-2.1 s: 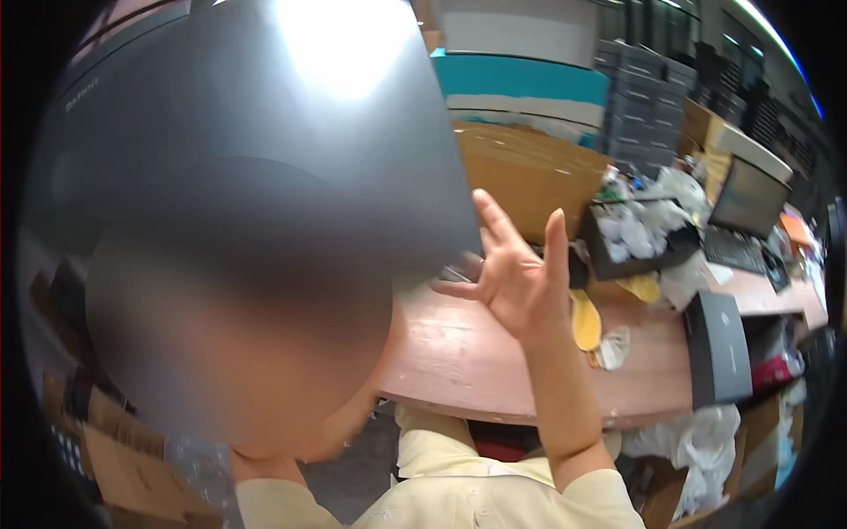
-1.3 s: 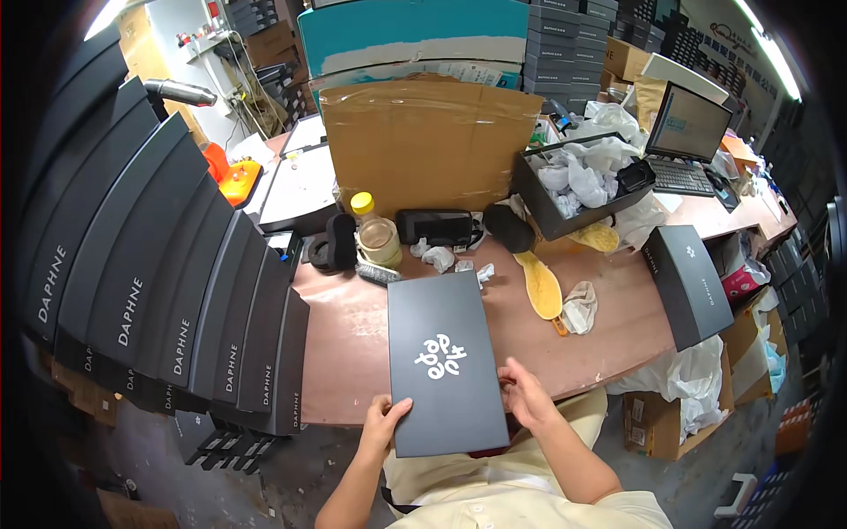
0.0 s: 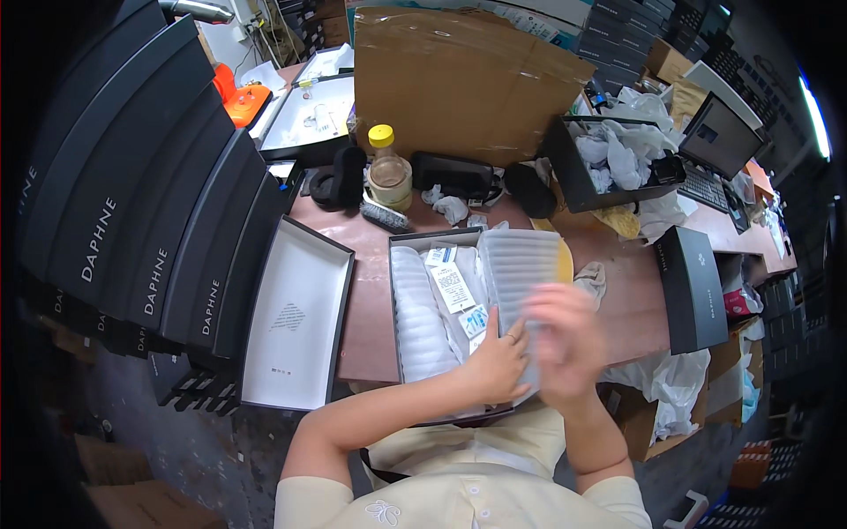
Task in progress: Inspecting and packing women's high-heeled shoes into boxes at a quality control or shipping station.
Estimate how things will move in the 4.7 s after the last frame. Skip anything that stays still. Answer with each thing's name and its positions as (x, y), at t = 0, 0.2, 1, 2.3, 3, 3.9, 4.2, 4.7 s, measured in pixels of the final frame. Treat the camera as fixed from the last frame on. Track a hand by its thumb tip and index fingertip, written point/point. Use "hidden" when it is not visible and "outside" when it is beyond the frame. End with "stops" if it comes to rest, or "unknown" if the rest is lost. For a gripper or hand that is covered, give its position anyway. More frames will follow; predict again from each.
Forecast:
ribbed white foam sheet: (510, 298) (536, 308) (533, 302) (533, 302) (533, 302) (533, 302) (533, 302) (473, 252)
white fabric dust bag: (470, 298) (470, 298) (470, 298) (535, 240) (459, 328) (332, 268) (330, 304) (339, 334)
pink pointed high-heeled shoe: hidden hidden hidden hidden hidden (572, 295) (559, 327) (559, 327)
bunch of white paper tags: (454, 288) (454, 288) (437, 262) (422, 289) (422, 289) (422, 289) (422, 289) (409, 280)
left hand: (522, 385)/(536, 341) (506, 352)/(507, 306) (481, 368)/(461, 289) (407, 283)/(386, 214) (352, 277)/(361, 229) (384, 319)/(385, 289) (392, 337)/(384, 320) (425, 365)/(410, 335)
right hand: (544, 321)/(542, 306) (470, 250)/(465, 239) (443, 285)/(474, 264) (578, 300)/(584, 280) (564, 433)/(549, 420) (572, 344)/(590, 326) (455, 392)/(459, 381) (415, 311)/(410, 287)

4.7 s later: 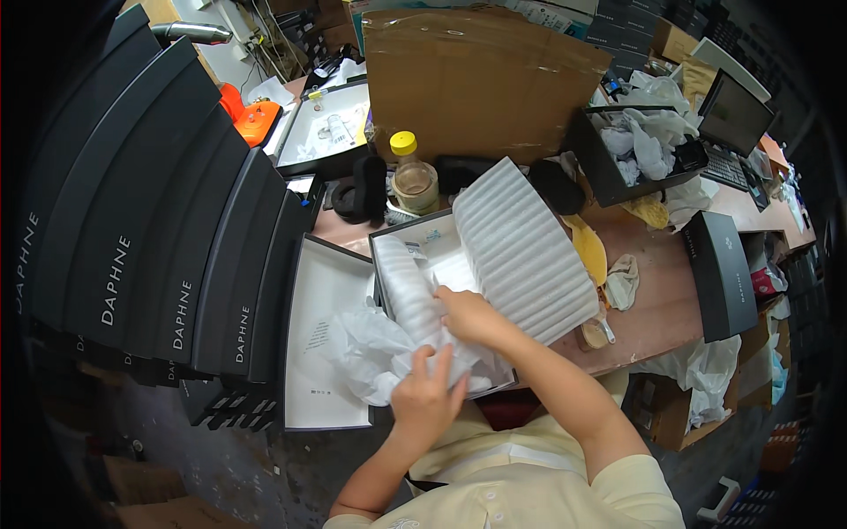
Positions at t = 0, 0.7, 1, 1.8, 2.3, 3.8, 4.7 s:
ribbed white foam sheet: (510, 264) (508, 262) (516, 262) (502, 251) (262, 346) (274, 307) (274, 307)
white fabric dust bag: (373, 354) (363, 356) (379, 385) (410, 361) (335, 467) (430, 356) (430, 356)
white fabric dust bag: hidden hidden hidden hidden (444, 321) (560, 253) (449, 347)
bunch of white paper tags: (439, 291) (434, 233) (429, 204) (511, 108) (445, 269) stops
left hand: (463, 377)/(446, 348) (444, 394)/(450, 358) (485, 411)/(491, 369) (482, 341)/(475, 334) (263, 508)/(257, 491) (457, 292)/(442, 227) (324, 313)/(382, 269)
right hand: (448, 321)/(440, 297) (416, 256)/(418, 255) (417, 232)/(417, 234) (503, 105)/(506, 136) (445, 268)/(449, 237) (595, 334)/(601, 293) (549, 385)/(527, 391)

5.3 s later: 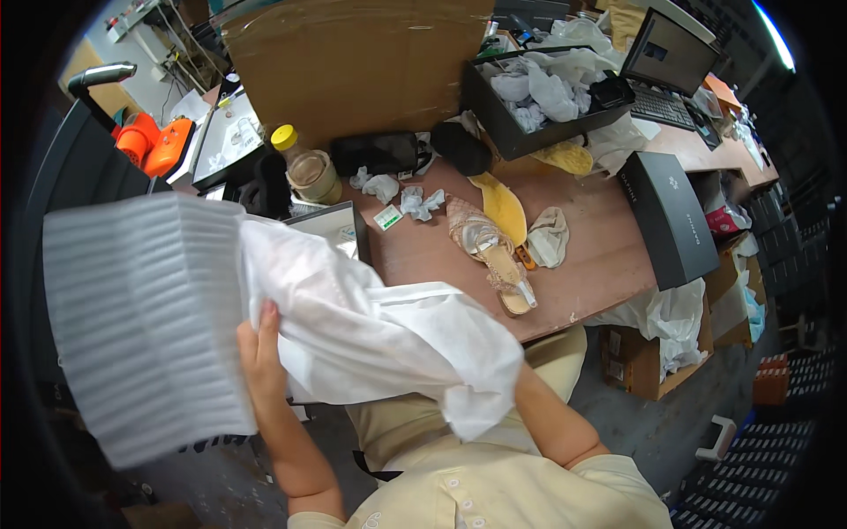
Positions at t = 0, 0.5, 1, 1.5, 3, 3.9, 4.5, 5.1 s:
white fabric dust bag: (377, 331) (365, 326) (358, 347) (254, 274) (296, 267) stops
pink pointed high-heeled shoe: hidden hidden hidden (458, 298) (429, 279) (431, 284) (423, 285) (427, 293)
left hand: (264, 309)/(270, 296) (286, 322)/(291, 271) (238, 268)/(262, 241) (332, 309)/(314, 314) (471, 348)/(451, 318) (479, 352)/(468, 333) (479, 353)/(467, 331) (532, 309)/(516, 274)
right hand: (446, 379)/(439, 322) (452, 370)/(440, 342) (518, 375)/(504, 323) (471, 363)/(500, 322) (435, 289)/(438, 285) (398, 304)/(422, 283) (454, 297)/(449, 300) (501, 250)/(493, 234)

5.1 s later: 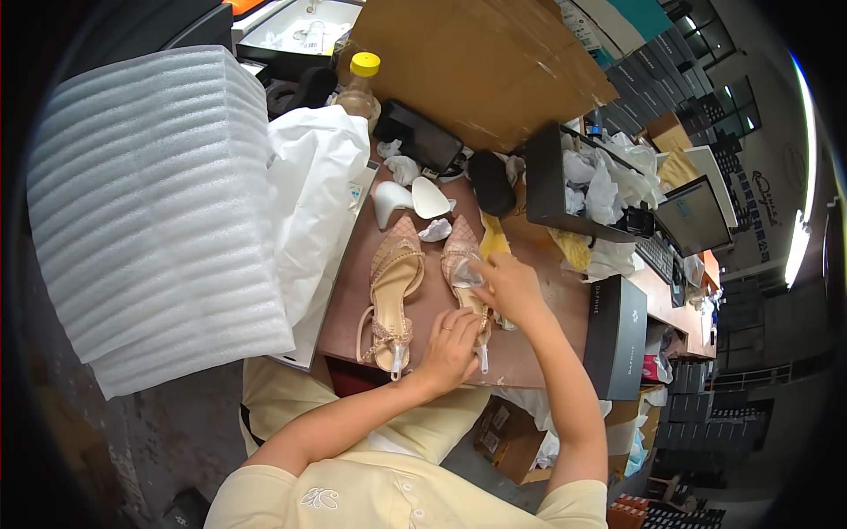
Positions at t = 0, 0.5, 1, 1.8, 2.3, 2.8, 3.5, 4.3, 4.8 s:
white molded toe insert: hidden hidden hidden hidden hidden (468, 291) (460, 174) stops
left hand: (473, 355)/(479, 318) (471, 357)/(484, 328) (475, 353)/(486, 325) (486, 344)/(494, 310) (472, 349)/(484, 317) (469, 360)/(482, 325) (464, 369)/(480, 339) stops
right hand: (476, 290)/(478, 273) (476, 288)/(479, 265) (481, 283)/(480, 258) (493, 283)/(492, 268) (481, 292)/(486, 275) (486, 310)/(490, 294) (429, 292)/(449, 278) (422, 283)/(448, 260) (426, 280)/(448, 274)

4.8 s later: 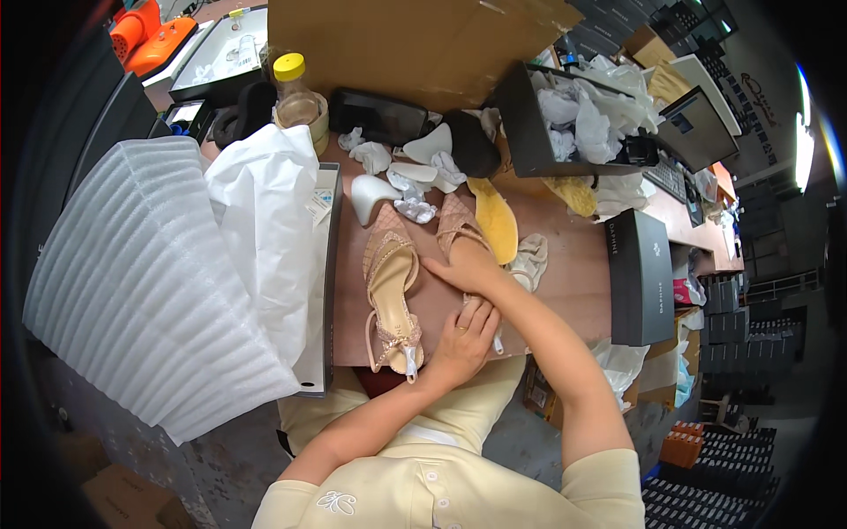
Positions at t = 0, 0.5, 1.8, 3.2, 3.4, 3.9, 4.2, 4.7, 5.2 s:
pink pointed high-heeled shoe: (464, 251) (464, 250) (469, 266) (469, 266) (469, 266) (469, 266) (469, 266) (480, 328) (479, 343)
pink pointed high-heeled shoe: (392, 284) (392, 284) (388, 272) (396, 286) (400, 290) (394, 287) (388, 301) (411, 366) (412, 376)
left hand: (483, 344)/(494, 307) (485, 338)/(492, 307) (418, 364)/(425, 354) (407, 317)/(385, 300) (413, 328)/(395, 312) (407, 320)/(393, 307) (384, 334)/(376, 316) (381, 461)/(371, 387) (382, 475)/(364, 396)
right hand: (423, 265)/(446, 249) (432, 277)/(450, 251) (340, 288)/(377, 266) (367, 317)/(389, 288) (350, 309)/(390, 286) (351, 304)/(385, 274) (357, 344)/(373, 324) (491, 308)/(510, 287) (468, 322)/(501, 280)

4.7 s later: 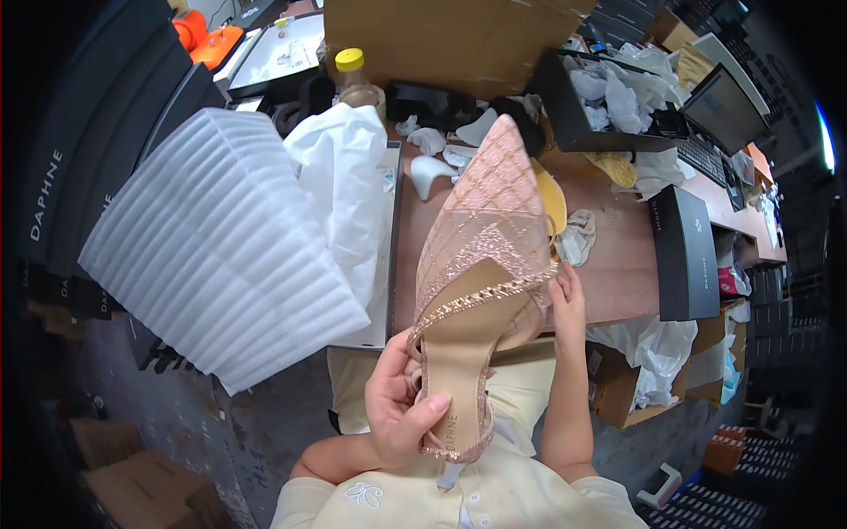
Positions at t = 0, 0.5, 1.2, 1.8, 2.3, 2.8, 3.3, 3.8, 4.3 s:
pink pointed high-heeled shoe: (536, 298) (535, 310) (541, 277) (550, 289) (552, 294) (564, 310) (588, 322) (554, 288) (524, 302)
pink pointed high-heeled shoe: (476, 291) (478, 297) (459, 291) (436, 288) (438, 295) (445, 330) (480, 351) (449, 300) (430, 318)
left hand: (441, 393)/(435, 325) (441, 408)/(428, 333) (443, 386)/(430, 323) (433, 378)/(424, 320) (445, 362)/(419, 311) (443, 386)/(424, 338) (460, 419)/(442, 345) (440, 336)/(466, 335) (452, 359)/(456, 382)
right hand: (546, 277)/(563, 261) (525, 290)/(555, 251) (527, 366)/(581, 330) (528, 403)/(595, 354) (534, 399)/(599, 355) (555, 403)/(614, 374) (555, 421)/(620, 376) (592, 358)/(553, 349) (567, 368)/(527, 372)

